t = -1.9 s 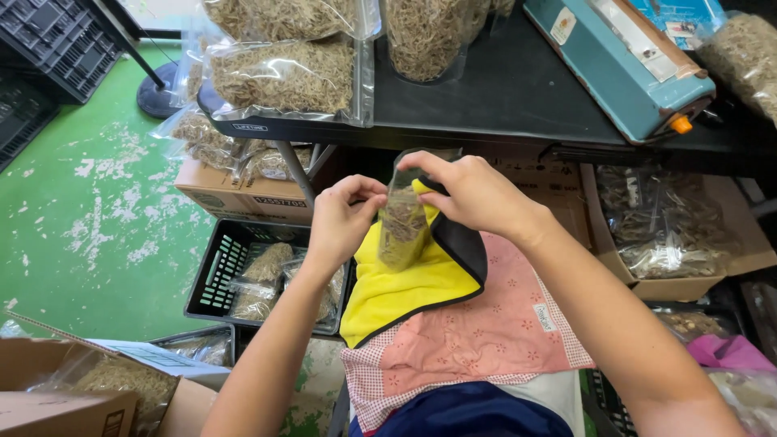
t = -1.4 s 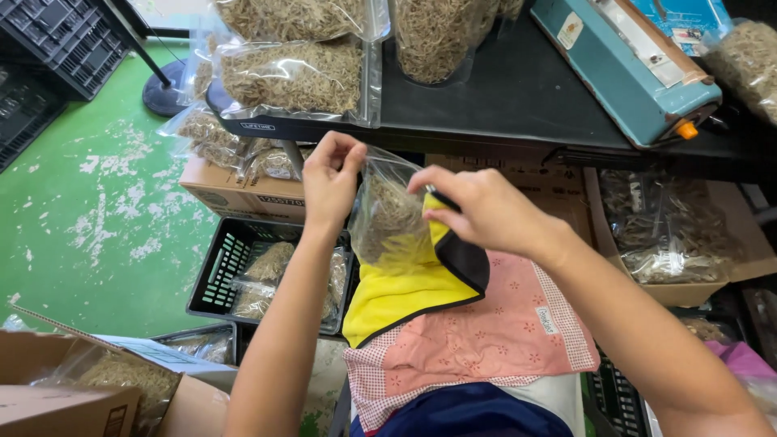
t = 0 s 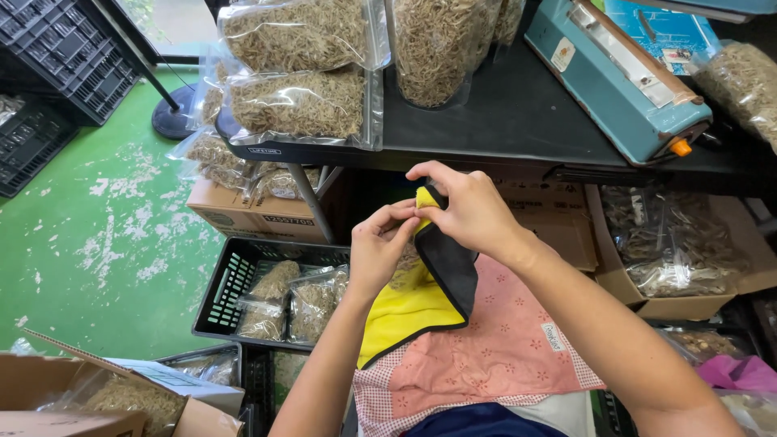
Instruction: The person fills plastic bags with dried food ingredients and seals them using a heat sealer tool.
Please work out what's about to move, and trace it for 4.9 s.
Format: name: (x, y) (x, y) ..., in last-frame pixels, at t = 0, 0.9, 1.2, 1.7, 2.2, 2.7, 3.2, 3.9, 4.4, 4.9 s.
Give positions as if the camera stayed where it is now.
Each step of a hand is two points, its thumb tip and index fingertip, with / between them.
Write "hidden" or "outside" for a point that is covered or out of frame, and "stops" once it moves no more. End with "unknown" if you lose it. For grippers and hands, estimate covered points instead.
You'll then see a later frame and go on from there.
clear zip bag of dried shreds: (408, 257) (408, 235) (417, 239) (426, 240) (433, 236) (438, 245) (426, 239) (396, 267) (397, 301) (396, 293)
yellow cloth with black trim: (415, 297) (419, 296) (426, 299) (428, 294) (474, 286) stops
left hand: (419, 220)/(417, 210) (388, 200)/(390, 198) (382, 201)/(385, 201) (390, 206)/(391, 207) (396, 203)/(397, 203) (418, 215)/(418, 212) (407, 225)/(400, 199) (408, 221)/(405, 219) (426, 311)/(425, 268) (412, 330)/(417, 286)
right hand: (422, 214)/(411, 180) (437, 228)/(416, 189) (474, 235)/(440, 216) (488, 232)/(458, 204) (508, 233)/(494, 173) (425, 215)/(426, 205) (463, 237)/(451, 186) (426, 225)/(427, 221) (436, 269)/(435, 270) (414, 263)/(410, 253)

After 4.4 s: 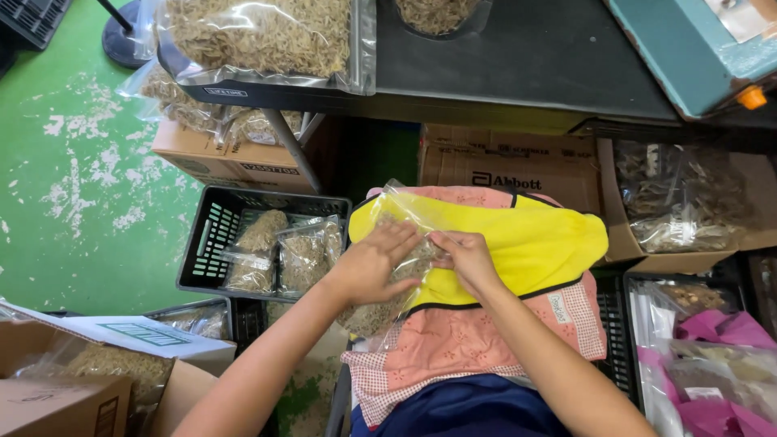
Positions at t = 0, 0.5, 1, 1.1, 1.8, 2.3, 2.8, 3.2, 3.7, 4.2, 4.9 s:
clear zip bag of dried shreds: (388, 269) (388, 263) (383, 268) (380, 262) (387, 263) (391, 264) (393, 261) (389, 257) (387, 264) (396, 264) (603, 52)
left hand: (421, 284)/(421, 237) (405, 301)/(411, 253) (418, 301)/(405, 261) (421, 290)/(405, 254) (412, 300)/(413, 243) (416, 299)/(418, 241) (415, 293)/(417, 235) (416, 290)/(416, 234) (415, 288)/(414, 232) (417, 261)/(403, 215) (524, 32)/(527, 27)
right hand: (433, 234)/(431, 234) (409, 230)/(404, 219) (342, 277)/(364, 268) (339, 274)/(358, 264) (424, 227)/(426, 198) (442, 240)/(451, 245) (430, 229)/(424, 224) (406, 221)/(411, 220) (370, 211)/(373, 210) (420, 220)/(420, 223) outside

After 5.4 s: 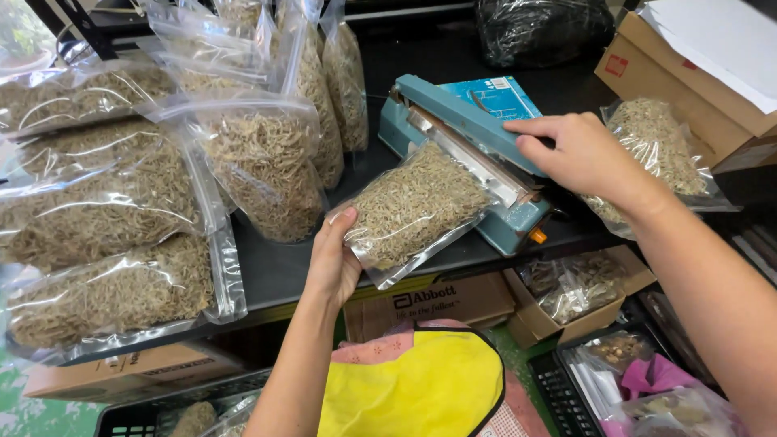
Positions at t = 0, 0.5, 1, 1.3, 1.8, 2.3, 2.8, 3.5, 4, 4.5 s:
clear zip bag of dried shreds: (416, 206) (416, 209) (415, 207) (413, 207) (411, 210) (414, 206) (416, 209) (415, 207) (425, 244) (655, 219)
left hand: (353, 210)/(350, 212) (348, 213)/(351, 208) (349, 210)/(352, 206) (348, 210)/(352, 207) (348, 212)/(352, 210) (349, 213)/(347, 210) (348, 217)/(350, 213) (349, 212)/(350, 207) (350, 254)/(350, 225) (544, 232)/(557, 184)
right hand: (524, 139)/(502, 130) (517, 156)/(502, 142) (519, 155)/(502, 142) (519, 155)/(502, 142) (521, 154)/(503, 142) (522, 158)/(520, 171) (531, 157)/(524, 170) (530, 153)/(524, 167) (558, 157)/(591, 104) (688, 266)/(693, 245)

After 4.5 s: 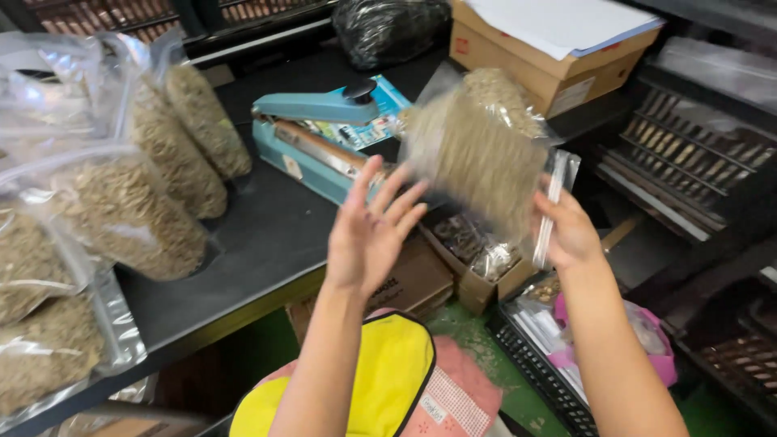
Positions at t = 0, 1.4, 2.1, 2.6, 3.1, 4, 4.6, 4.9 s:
clear zip bag of dried shreds: (480, 164) (413, 120) hidden hidden hidden hidden hidden hidden
clear zip bag of dried shreds: (121, 212) (148, 217) outside outside outside outside (242, 400) (263, 392)
left hand: (357, 197)/(379, 155) (152, 230)/(79, 214) outside (184, 432)/(188, 432) (167, 422)/(184, 419) (142, 414)/(145, 425) (190, 399)/(196, 405) (205, 389)/(209, 397)
right hand: (535, 197)/(537, 178) (90, 238)/(155, 168) outside/(228, 426) outside outside/(199, 430) outside (405, 307)/(415, 297) (428, 294)/(421, 293)

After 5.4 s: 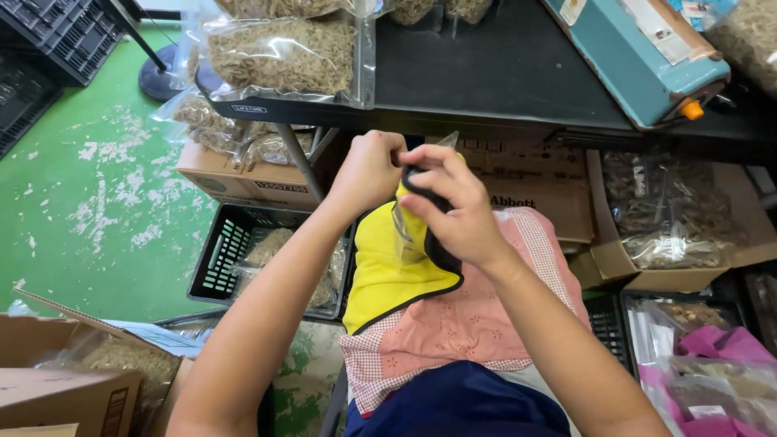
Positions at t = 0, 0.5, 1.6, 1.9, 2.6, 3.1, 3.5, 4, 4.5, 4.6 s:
clear zip bag of dried shreds: (410, 221) (396, 176) (394, 215) (392, 217) (403, 213) (397, 212) (383, 195) (423, 212) (410, 221) (411, 224)
yellow cloth with black trim: (398, 265) (486, 224) (401, 264) (399, 264) (408, 254) (404, 256) (401, 255) (382, 273) (408, 263) (410, 265)
left hand: (395, 164)/(395, 174) (377, 146)/(373, 158) (388, 149)/(388, 153) (402, 139)/(399, 146) (400, 181)/(402, 173) (396, 173)/(400, 169) (345, 142)/(352, 145) (469, 172)/(472, 169) (416, 192)/(420, 182) (415, 191)/(419, 184)
right hand: (404, 196)/(404, 188) (660, 171)/(673, 150) (395, 209)/(393, 199) (389, 191)/(402, 183) (401, 170)/(422, 150) (405, 181)/(392, 143) (421, 189)/(400, 147) (398, 286)/(370, 279) (421, 182)/(416, 143) (418, 183)/(420, 143)

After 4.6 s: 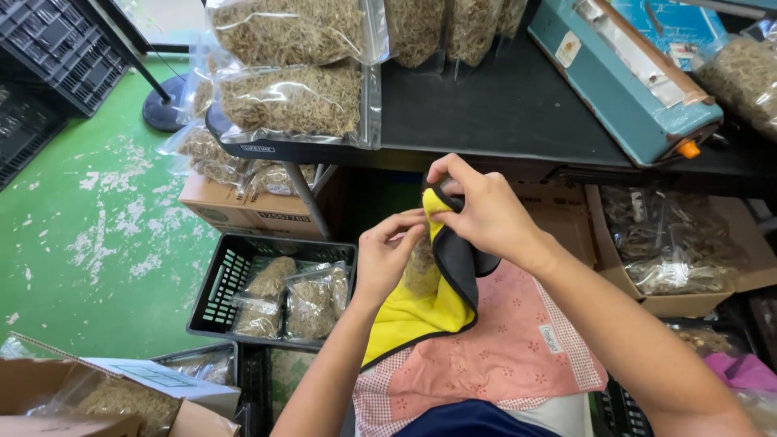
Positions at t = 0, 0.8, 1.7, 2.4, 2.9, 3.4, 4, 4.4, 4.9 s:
clear zip bag of dried shreds: (420, 260) (411, 247) (405, 253) (429, 244) (425, 246) (423, 252) (427, 257) (418, 248) (411, 253)
yellow cloth with black trim: (421, 303) (421, 301) (419, 305) (487, 291) (470, 295) stops
left hand: (423, 226)/(426, 219) (399, 215)/(399, 215) (362, 222)/(363, 222) (387, 216)/(389, 218) (386, 219)/(386, 217) (397, 218)/(398, 218) (399, 228)/(400, 225) (379, 223)/(379, 217) (417, 237)/(414, 229)
right hand: (426, 220)/(428, 182) (438, 230)/(421, 185) (459, 237)/(432, 228) (583, 260)/(569, 197) (493, 223)/(474, 193) (425, 240)/(430, 239) (419, 225)/(417, 219) (466, 141)/(458, 117) (423, 232)/(421, 224)

